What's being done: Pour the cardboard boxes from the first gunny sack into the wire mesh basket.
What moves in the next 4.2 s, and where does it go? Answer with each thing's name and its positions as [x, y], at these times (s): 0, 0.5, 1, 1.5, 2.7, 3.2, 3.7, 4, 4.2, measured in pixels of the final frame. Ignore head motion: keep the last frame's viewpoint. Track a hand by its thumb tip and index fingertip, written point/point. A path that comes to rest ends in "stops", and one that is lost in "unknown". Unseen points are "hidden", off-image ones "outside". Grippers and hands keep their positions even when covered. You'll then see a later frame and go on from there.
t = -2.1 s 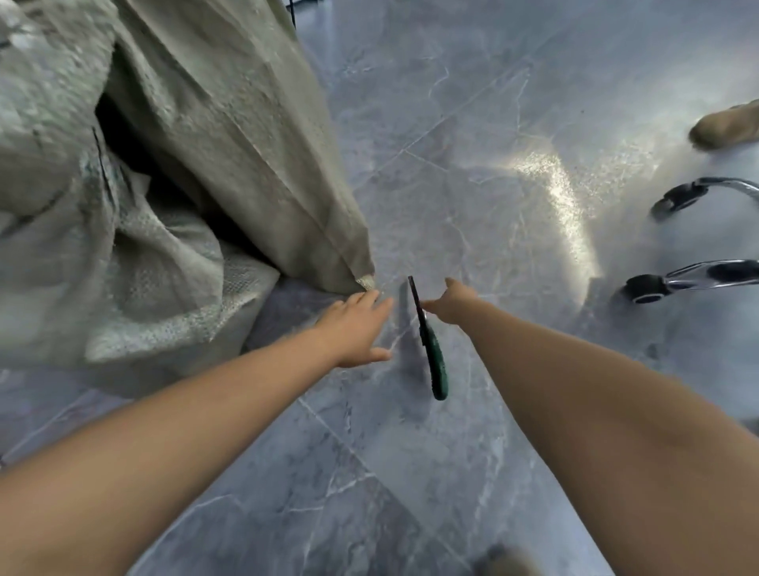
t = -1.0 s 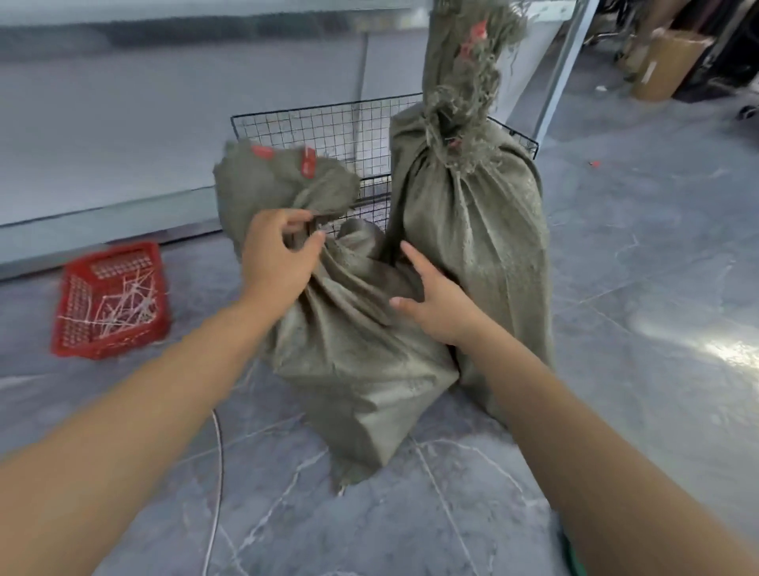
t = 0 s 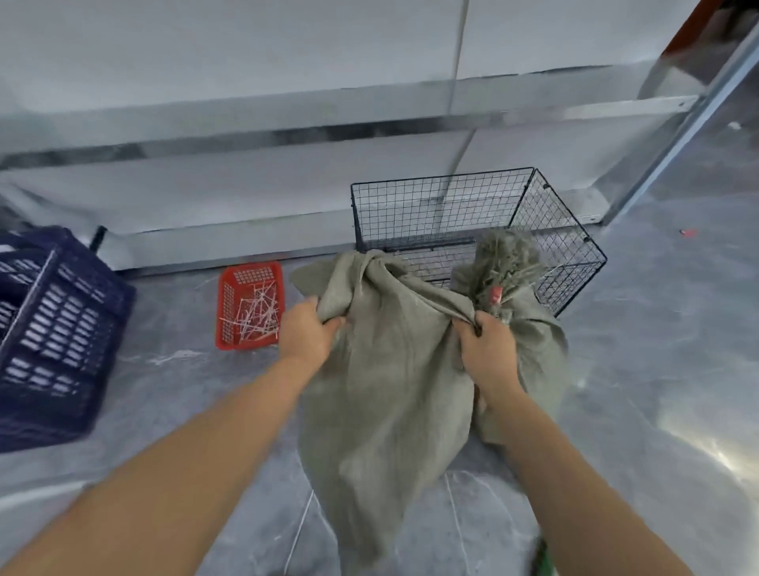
grey-green woven gunny sack: [382, 398] [408, 378] [517, 330] [476, 267] [427, 268] [420, 285] [423, 276] [425, 270] [421, 278]
left hand: [343, 313]/[326, 318] [345, 166]/[338, 202] outside/[500, 24] [473, 89]/[474, 108] [428, 206]/[420, 203] [415, 282]/[416, 278] [399, 279]/[403, 271] [405, 254]/[407, 255] [406, 227]/[410, 219]
right hand: [460, 317]/[468, 338] [722, 192]/outside outside [615, 49]/[636, 34] [486, 191]/[489, 190] [466, 277]/[461, 270] [465, 278]/[467, 259] [478, 271]/[476, 254] [478, 262]/[476, 244]

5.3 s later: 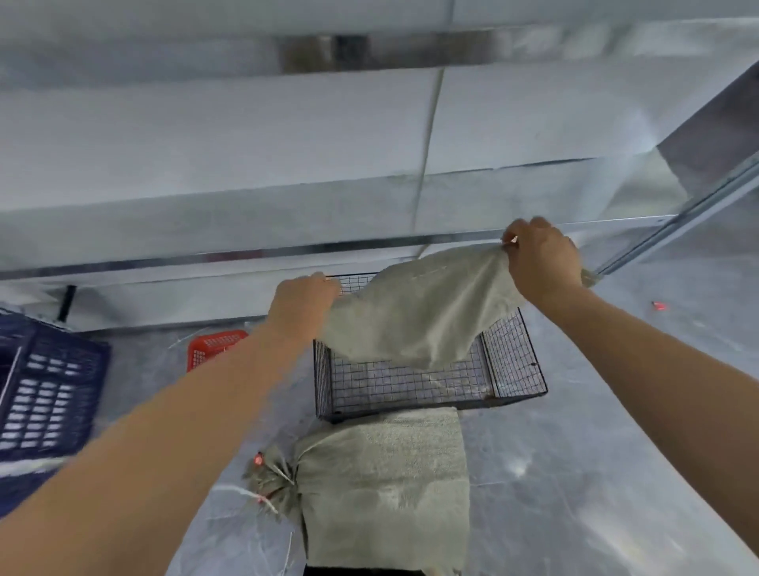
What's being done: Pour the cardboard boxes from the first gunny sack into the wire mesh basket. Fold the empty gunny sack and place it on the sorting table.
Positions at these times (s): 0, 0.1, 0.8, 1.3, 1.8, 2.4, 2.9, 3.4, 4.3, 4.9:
grey-green woven gunny sack: [427, 306] [432, 286] [467, 317] [467, 339] [472, 264] [475, 288] [458, 237] [463, 163] [419, 360] [418, 461]
left hand: [322, 299]/[324, 285] [317, 269]/[318, 258] [286, 158]/[282, 142] [268, 134]/[265, 120] [299, 140]/[297, 131] [276, 87]/[286, 87] [229, 1]/[238, 4] [218, 10]/outside [253, 101]/[182, 138] [186, 43]/[41, 58]
right hand: [518, 236]/[510, 233] [553, 195]/[536, 192] outside/[723, 89] outside/[758, 75] outside/[743, 76] outside/[728, 91] outside outside outside unknown

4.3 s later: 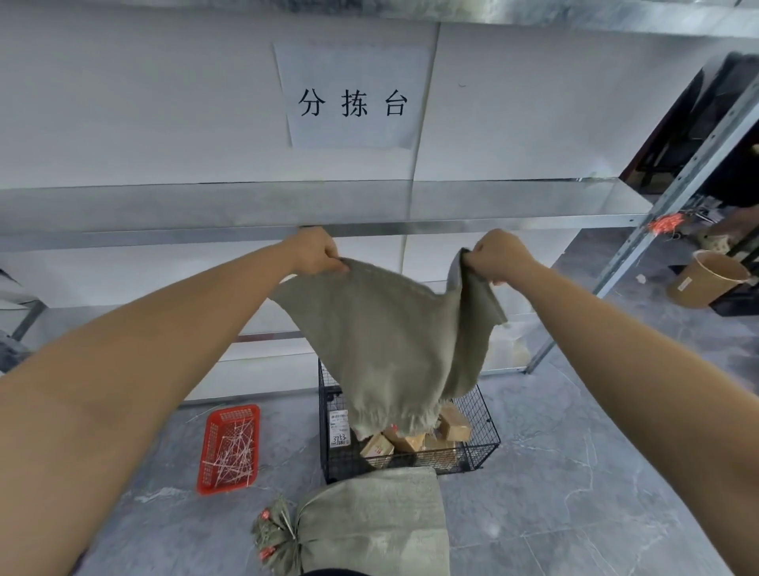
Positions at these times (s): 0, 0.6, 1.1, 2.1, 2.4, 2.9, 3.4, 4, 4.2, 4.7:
grey-green woven gunny sack: [391, 338] [390, 355] [390, 339] [375, 314] [382, 313] [421, 308] [384, 295] [358, 288] [357, 301] [362, 304]
left hand: [345, 266]/[326, 275] [338, 258]/[316, 263] [389, 234]/[389, 233] [377, 217]/[384, 205] [364, 214]/[368, 203] [383, 204]/[385, 202] [381, 185]/[390, 175] [389, 187]/[378, 153] [379, 172]/[374, 157] [379, 177]/[390, 165]
right hand: [470, 253]/[481, 271] [489, 247]/[497, 249] [402, 229]/[396, 247] [451, 223]/[454, 216] [440, 208]/[465, 218] [469, 191]/[479, 205] [463, 191]/[459, 178] [399, 195]/[419, 148] [419, 199]/[422, 177] [427, 208]/[420, 180]

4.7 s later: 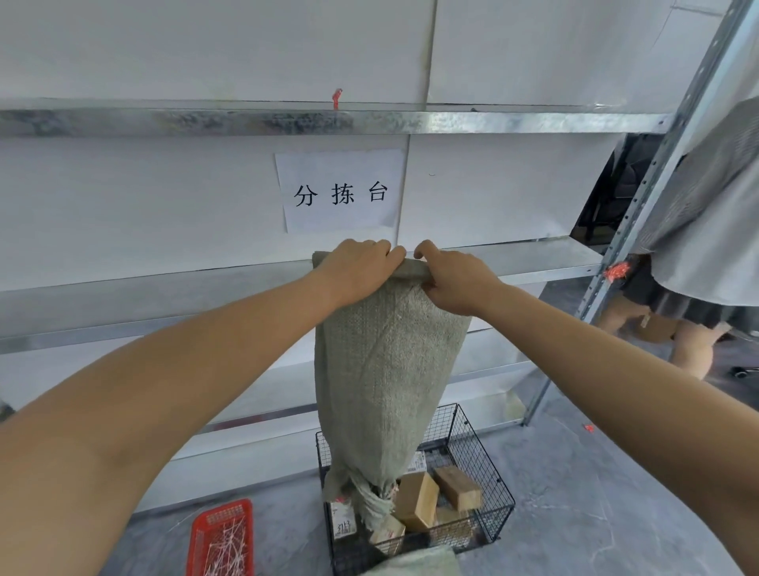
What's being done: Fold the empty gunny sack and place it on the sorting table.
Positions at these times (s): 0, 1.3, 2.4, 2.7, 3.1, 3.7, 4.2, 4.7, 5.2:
grey-green woven gunny sack: [382, 368] [395, 373] [400, 356] [425, 362] [412, 356] [401, 364] [402, 368] [395, 374] [390, 350]
left hand: [388, 256]/[395, 246] [424, 269]/[420, 253] [421, 270]/[420, 252] [414, 276]/[411, 259] [402, 281]/[409, 266] [399, 295]/[396, 277] [411, 324]/[397, 295] [404, 326]/[385, 301] [383, 300]/[389, 295]
right hand: [430, 277]/[420, 255] [443, 286]/[450, 266] [424, 297]/[441, 275] [435, 281]/[432, 268] [423, 299]/[423, 260] [408, 316]/[409, 279] [425, 309]/[421, 290] [416, 325]/[417, 302] [416, 334]/[416, 309]

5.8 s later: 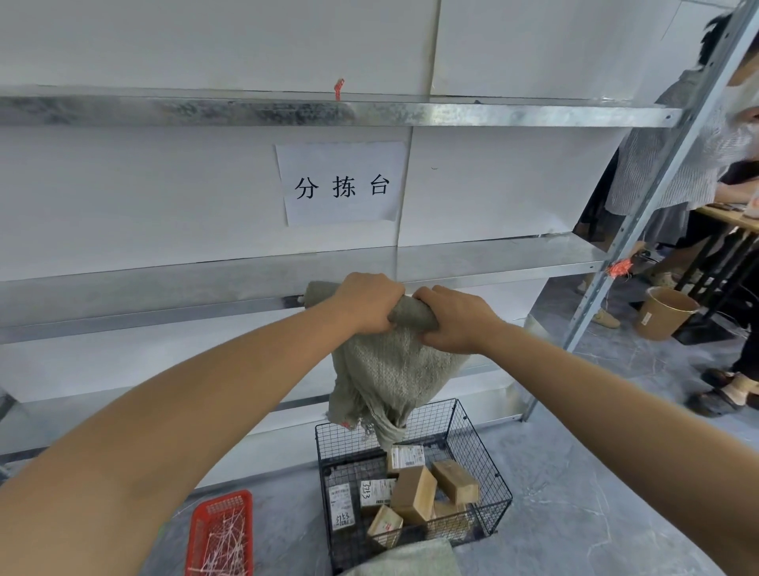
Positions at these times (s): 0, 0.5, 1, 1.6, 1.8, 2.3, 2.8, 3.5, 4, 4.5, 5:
grey-green woven gunny sack: [391, 350] [408, 351] [415, 358] [413, 355] [413, 342] [412, 342] [391, 342] [393, 337] [400, 326] [406, 322] [409, 312]
left hand: [393, 311]/[393, 298] [395, 336]/[394, 321] [395, 356]/[396, 325] [402, 334]/[407, 297] [413, 335]/[406, 310] [403, 328]/[394, 303] [388, 325]/[388, 302] [358, 336]/[357, 322] [363, 336]/[365, 297] [375, 329]/[368, 307] [380, 358]/[382, 303]
right hand: [416, 331]/[413, 301] [426, 341]/[425, 310] [419, 325]/[412, 306] [419, 329]/[425, 310] [449, 349]/[444, 317] [429, 333]/[434, 318] [410, 353]/[412, 292] [428, 340]/[428, 304] [440, 331]/[438, 308] [436, 364]/[424, 296] [460, 335]/[443, 305]

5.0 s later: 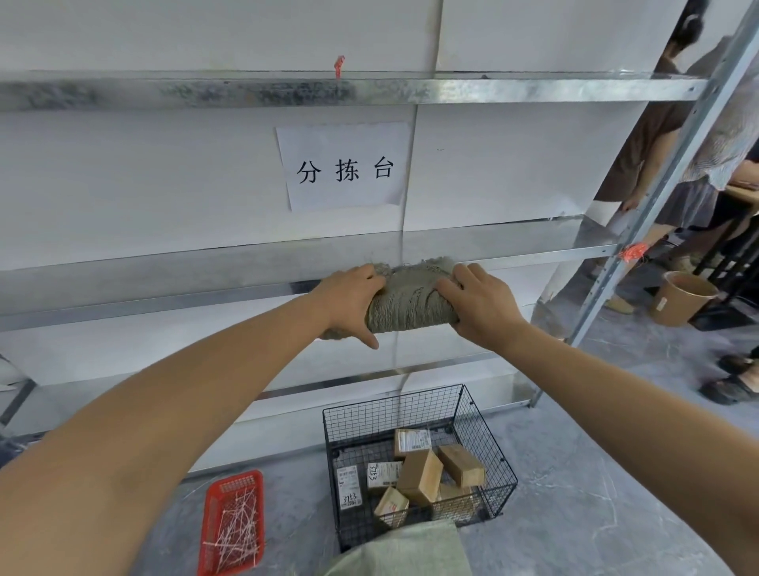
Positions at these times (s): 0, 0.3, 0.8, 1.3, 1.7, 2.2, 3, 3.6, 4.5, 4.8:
grey-green woven gunny sack: [409, 298] [412, 310] [417, 320] [453, 317] [483, 331] [579, 339] [680, 316] [603, 236] [547, 220] [542, 223]
left hand: [380, 344]/[382, 289] [387, 322]/[389, 282] [365, 322]/[380, 295] [418, 325]/[424, 288] [444, 336]/[446, 308] [543, 350]/[536, 319] [646, 329]/[640, 293] [580, 247]/[571, 224] [525, 228]/[521, 217] [523, 228]/[517, 212]
right hand: [461, 321]/[444, 290] [446, 361]/[438, 301] [432, 354]/[437, 331] [483, 333]/[478, 292] [515, 360]/[516, 315] [614, 363]/[611, 313] [718, 332]/[719, 289] [628, 245]/[626, 214] [568, 223]/[560, 210] [561, 227]/[556, 212]

